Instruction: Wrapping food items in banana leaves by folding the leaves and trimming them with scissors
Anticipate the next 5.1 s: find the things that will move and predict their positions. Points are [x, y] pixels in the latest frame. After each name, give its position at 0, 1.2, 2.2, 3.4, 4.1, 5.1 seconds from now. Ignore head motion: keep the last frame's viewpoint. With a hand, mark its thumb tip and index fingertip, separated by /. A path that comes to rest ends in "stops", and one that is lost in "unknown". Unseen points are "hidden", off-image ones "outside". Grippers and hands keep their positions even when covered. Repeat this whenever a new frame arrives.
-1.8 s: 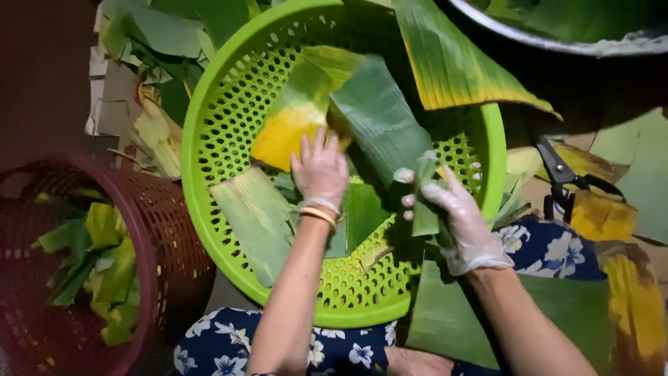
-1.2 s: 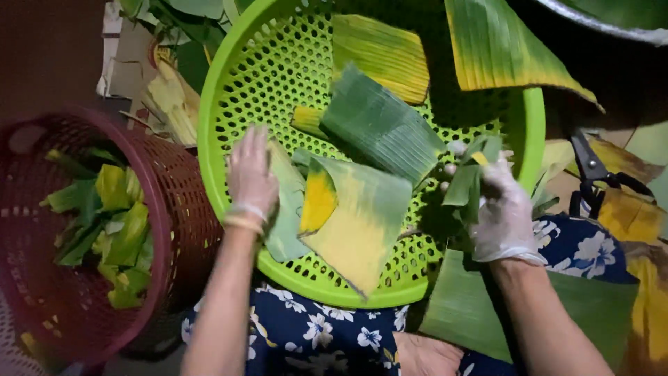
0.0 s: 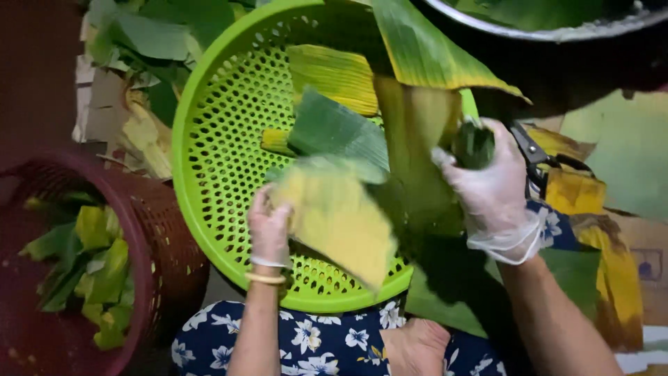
small rolled green leaf packet: [473, 144] [314, 173] hidden hidden hidden hidden
yellow and green banana leaf wrapper: [334, 217] [383, 188] [352, 191] [275, 172] [309, 143] [308, 177]
pale green banana leaf piece: [417, 146] [340, 137] [339, 132] hidden hidden hidden
left hand: [300, 205]/[289, 185] [367, 277]/[366, 275] [327, 176]/[331, 183] [289, 175]/[305, 166] [350, 131]/[342, 119] [350, 157]/[360, 158]
right hand: [432, 159]/[469, 125] [304, 197]/[318, 172] [335, 176]/[346, 161] [322, 219]/[323, 177] [376, 183]/[370, 164] [381, 190]/[378, 159]

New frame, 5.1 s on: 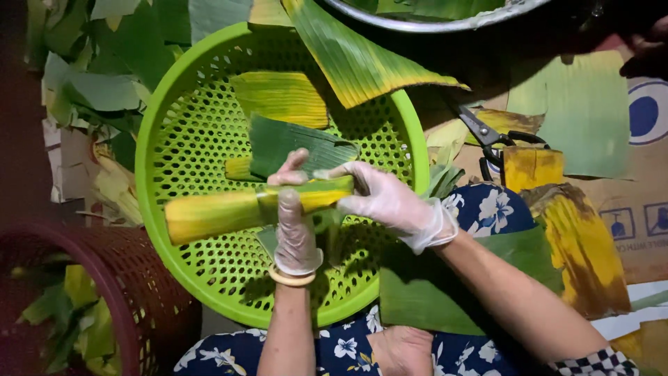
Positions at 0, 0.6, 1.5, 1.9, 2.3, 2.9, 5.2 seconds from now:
yellow and green banana leaf wrapper: [259, 207] [335, 193] [310, 253] [293, 235] [275, 245] [80, 374] hidden
left hand: [285, 185]/[301, 180] [343, 234]/[328, 214] [314, 239]/[314, 205] [295, 231]/[254, 209] [255, 265]/[214, 245] [99, 363]/[76, 367] unknown
right hand: [334, 204]/[329, 173] [347, 210]/[317, 197] [328, 212]/[308, 203] [300, 266]/[297, 222] [303, 259]/[296, 232] [352, 259]/[345, 227] [276, 225]/[270, 194]

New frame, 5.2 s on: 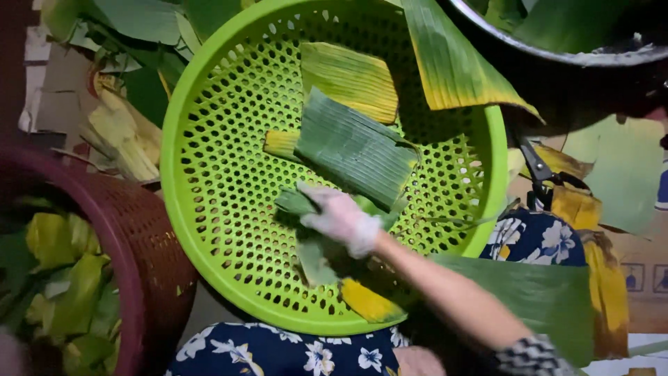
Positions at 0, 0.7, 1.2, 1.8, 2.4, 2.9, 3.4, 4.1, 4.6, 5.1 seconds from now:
dark green banana leaf wrapper: [355, 148] [345, 150] [327, 198] [386, 203] [386, 203] [386, 203] [386, 203] [362, 179] [378, 135] [378, 135]
ribbed yellow-green leaf piece: [350, 79] [350, 79] [350, 79] [350, 79] [350, 79] [350, 79] [350, 79] [350, 79] [355, 84] [299, 96]
large yellow-edged banana leaf: [457, 63] [457, 63] [457, 63] [457, 63] [336, 98] [296, 163] hidden hidden hidden hidden
small rolled green leaf packet: [297, 205] [504, 192] [476, 193] [452, 196] [444, 244] [455, 207] [449, 202] [454, 192] [443, 192] [446, 189]
right hand: [302, 222]/[300, 187] [506, 184]/[484, 168] [479, 185]/[466, 168] [457, 197]/[455, 178] [445, 226]/[423, 208] [460, 205]/[447, 179] [452, 202]/[438, 183] [440, 212]/[453, 178] [428, 213]/[441, 180] [432, 209]/[441, 178]

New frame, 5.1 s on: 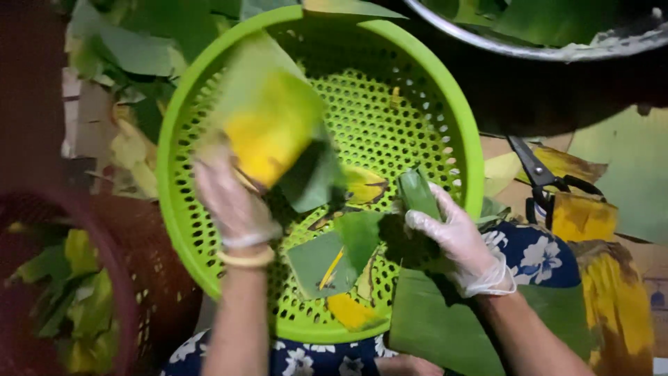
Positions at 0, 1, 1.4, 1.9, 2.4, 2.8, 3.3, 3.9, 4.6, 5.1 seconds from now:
dark green banana leaf wrapper: [313, 175] [313, 175] [313, 175] [313, 175] [313, 175] [245, 142] [245, 201] [214, 271] [232, 278] [247, 277]
ribbed yellow-green leaf piece: [266, 115] [309, 175] [319, 182] [305, 178] [346, 158] [339, 164] [330, 187] [301, 262] hidden hidden
small rolled green leaf packet: [420, 198] [333, 187] [378, 143] [350, 126] [291, 169] hidden hidden hidden hidden hidden
left hand: [259, 140]/[223, 135] [335, 224]/[328, 203] [338, 228]/[315, 226] [289, 204]/[254, 198] [279, 189]/[277, 180] [292, 200]/[281, 194] [293, 207]/[295, 199] [283, 237]/[281, 219] [276, 224]/[285, 221] [291, 244]/[308, 258]
right hand: [411, 218]/[424, 185] [316, 222]/[344, 159] [358, 170]/[378, 128] [341, 153]/[358, 117] [294, 186]/[301, 167] [303, 203]/[301, 179] [319, 234]/[324, 211] [326, 269]/[300, 239] [330, 250]/[321, 232] [330, 286]/[335, 267]

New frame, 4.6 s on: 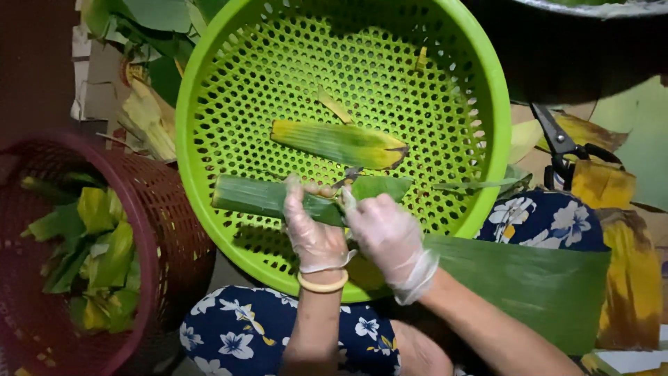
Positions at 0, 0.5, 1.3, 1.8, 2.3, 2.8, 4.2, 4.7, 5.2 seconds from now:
dark green banana leaf wrapper: [282, 201] [291, 201] [296, 225] [332, 226] [442, 257] [387, 200] [439, 300] [427, 300] [434, 275]
left hand: [298, 183]/[306, 182] [315, 201]/[330, 216] [304, 223]/[321, 219] [332, 263]/[298, 197] [214, 169]/[209, 155] [392, 222]/[377, 204] [415, 299]/[414, 278] [415, 301]/[416, 282] [393, 257]/[378, 222]
right hand: [350, 213]/[341, 195] [348, 248]/[353, 231] [333, 254]/[341, 217] [375, 253]/[375, 219] [480, 283]/[472, 243] [407, 261]/[402, 216] [418, 272]/[396, 245] [420, 279]/[388, 254] [405, 269]/[395, 226]

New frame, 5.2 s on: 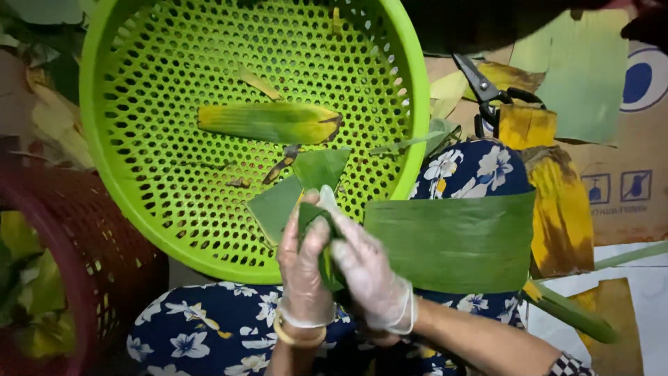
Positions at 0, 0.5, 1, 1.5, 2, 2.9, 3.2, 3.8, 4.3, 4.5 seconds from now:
dark green banana leaf wrapper: [322, 240] [340, 234] [501, 178] [510, 177] [514, 174] [590, 184] [638, 206] [464, 204] [465, 206] [615, 232]
broad rectangular green leaf: [451, 243] [451, 243] [451, 243] [451, 243] [451, 243] [451, 243] [451, 243] [451, 243] [482, 240] [521, 272]
narrow green leaf strip: hidden hidden hidden hidden hidden [438, 178] [459, 181] [460, 160] [420, 211] [490, 253]
left hand: [326, 230]/[314, 197] [345, 227]/[323, 203] [437, 147]/[445, 127] [426, 119]/[434, 115] [439, 135]/[435, 138] [458, 237]/[426, 204] [452, 242]/[457, 231] [447, 252]/[428, 223] [383, 245]/[386, 206] [461, 299]/[473, 245]
right hand: [335, 239]/[325, 198] [348, 270]/[338, 204] [519, 196]/[498, 168] [523, 202]/[510, 173] [529, 197]/[514, 172] [607, 228]/[569, 173] [655, 257]/[594, 206] [474, 224]/[460, 194] [481, 225]/[479, 192] [502, 237]/[497, 202]

